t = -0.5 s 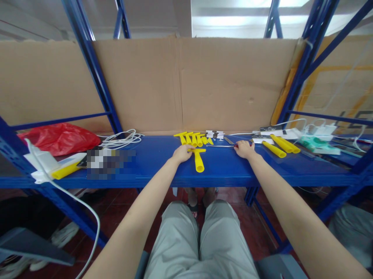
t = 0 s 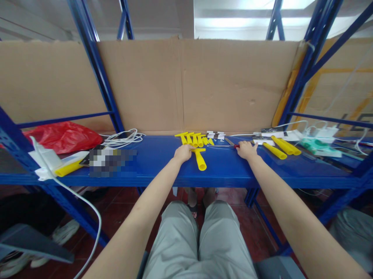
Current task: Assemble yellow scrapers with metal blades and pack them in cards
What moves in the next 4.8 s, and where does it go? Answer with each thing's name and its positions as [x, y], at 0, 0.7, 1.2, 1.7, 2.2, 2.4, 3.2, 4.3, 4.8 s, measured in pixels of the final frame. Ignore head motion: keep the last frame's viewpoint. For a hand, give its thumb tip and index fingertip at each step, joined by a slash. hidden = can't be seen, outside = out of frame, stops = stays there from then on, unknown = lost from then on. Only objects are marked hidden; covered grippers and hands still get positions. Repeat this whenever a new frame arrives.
black and white packaging card: [221, 135] [221, 135] [221, 135] [221, 135] [221, 135] [221, 135] [220, 136] [233, 123] [235, 126]
right hand: [237, 146]/[238, 145] [237, 146]/[237, 144] [233, 141]/[232, 141] [221, 134]/[224, 134] [216, 132]/[224, 132] [217, 132]/[224, 132] [218, 133]/[224, 131] [237, 127]/[241, 120] [234, 134]/[238, 129]

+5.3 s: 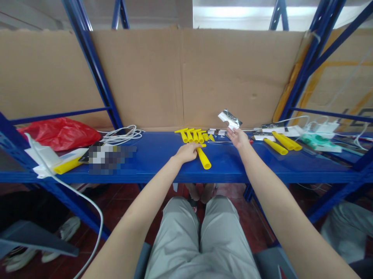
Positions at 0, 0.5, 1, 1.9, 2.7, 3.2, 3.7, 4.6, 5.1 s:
yellow scraper with blade: [202, 156] [206, 157] [208, 154] [186, 137] [179, 135] [187, 138] [189, 140] [211, 147] [208, 150]
black and white packaging card: [230, 119] [224, 120] [222, 123] [209, 132] [202, 141] [200, 142] [200, 142] [201, 137] [202, 137]
left hand: [196, 151]/[202, 147] [198, 153]/[204, 150] [198, 152]/[202, 146] [182, 139]/[183, 127] [178, 139]/[174, 125] [185, 140]/[186, 126] [186, 140]/[186, 130] [193, 131]/[200, 134] [202, 133]/[201, 133]
right hand: [232, 129]/[231, 127] [229, 127]/[231, 127] [228, 128]/[231, 128] [217, 133]/[217, 132] [210, 141]/[210, 139] [208, 142]/[208, 140] [207, 141]/[208, 139] [209, 138]/[212, 137] [209, 137]/[212, 137]

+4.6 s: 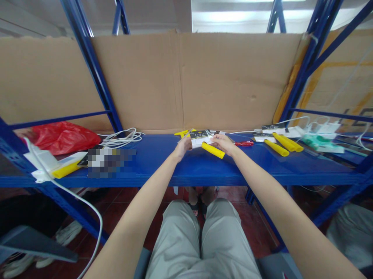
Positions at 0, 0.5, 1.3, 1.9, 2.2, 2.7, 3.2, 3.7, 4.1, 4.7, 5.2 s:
yellow scraper with blade: [211, 149] [208, 151] [207, 157] [210, 156] [210, 158] [217, 152] [218, 152] [214, 153] stops
black and white packaging card: [200, 139] [202, 138] [200, 144] [200, 145] [200, 146] [205, 137] [206, 135] [201, 140] [199, 143] stops
left hand: [193, 133]/[200, 136] [201, 136]/[200, 135] [204, 143]/[203, 140] [195, 135]/[196, 134] [191, 138]/[190, 137] [194, 142]/[194, 139] [200, 141]/[197, 137] [195, 143]/[190, 136] stops
right hand: [209, 140]/[211, 139] [208, 139]/[212, 138] [202, 148]/[201, 141] [204, 148]/[202, 141] [203, 149]/[201, 143] [207, 140]/[206, 136] [209, 137]/[211, 135] [211, 137]/[215, 133] [204, 147]/[206, 140] [205, 149]/[203, 145] [205, 149]/[200, 146]

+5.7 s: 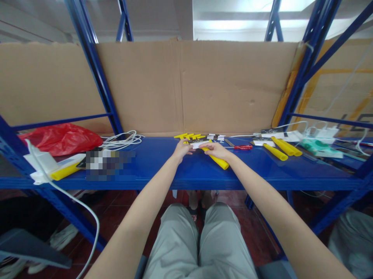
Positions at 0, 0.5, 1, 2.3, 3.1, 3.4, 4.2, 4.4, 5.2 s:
yellow scraper with blade: [214, 157] [214, 157] [213, 156] hidden hidden [275, 150] stops
black and white packaging card: [199, 144] [198, 144] [197, 142] hidden [258, 140] [267, 139] stops
left hand: [194, 146]/[189, 138] [193, 147]/[189, 138] [193, 144]/[189, 136] [195, 144]/[190, 136] [187, 147]/[188, 141] [188, 150]/[187, 144] [182, 147]/[182, 143] [180, 147]/[179, 143] [180, 147]/[182, 145]

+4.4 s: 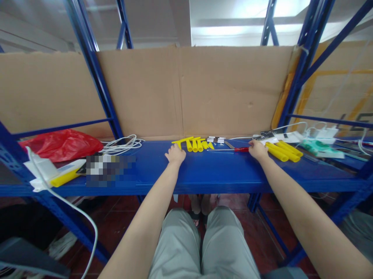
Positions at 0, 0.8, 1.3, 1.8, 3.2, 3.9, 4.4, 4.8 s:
yellow scraper handle: [179, 146] [179, 147] [177, 147] [177, 146] [188, 151] [196, 155] [197, 158] [197, 158]
left hand: [181, 151]/[179, 147] [181, 150]/[182, 148] [181, 154]/[181, 149] [180, 151]/[179, 145] [186, 155]/[188, 149] [195, 156]/[199, 149] [203, 158]/[201, 154] [202, 157]/[200, 156]
right hand: [251, 147]/[247, 143] [250, 147]/[247, 143] [250, 147]/[246, 144] [250, 148]/[245, 145] [250, 148]/[245, 145] [239, 149]/[238, 147] [239, 149]/[237, 149] [245, 148]/[242, 150]

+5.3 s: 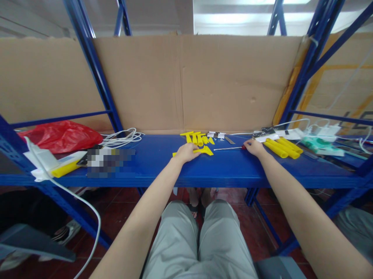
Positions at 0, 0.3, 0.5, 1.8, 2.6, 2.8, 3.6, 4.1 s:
metal scraper blade: [230, 140] [230, 140] [230, 140] [230, 140] [214, 142] [210, 143] [204, 143] [213, 147]
right hand: [244, 143]/[241, 144] [243, 142]/[241, 143] [239, 139]/[237, 141] [238, 140]/[238, 140] [213, 139]/[211, 142] [211, 143]/[210, 145] [208, 147]/[208, 148] [210, 144]/[209, 138]

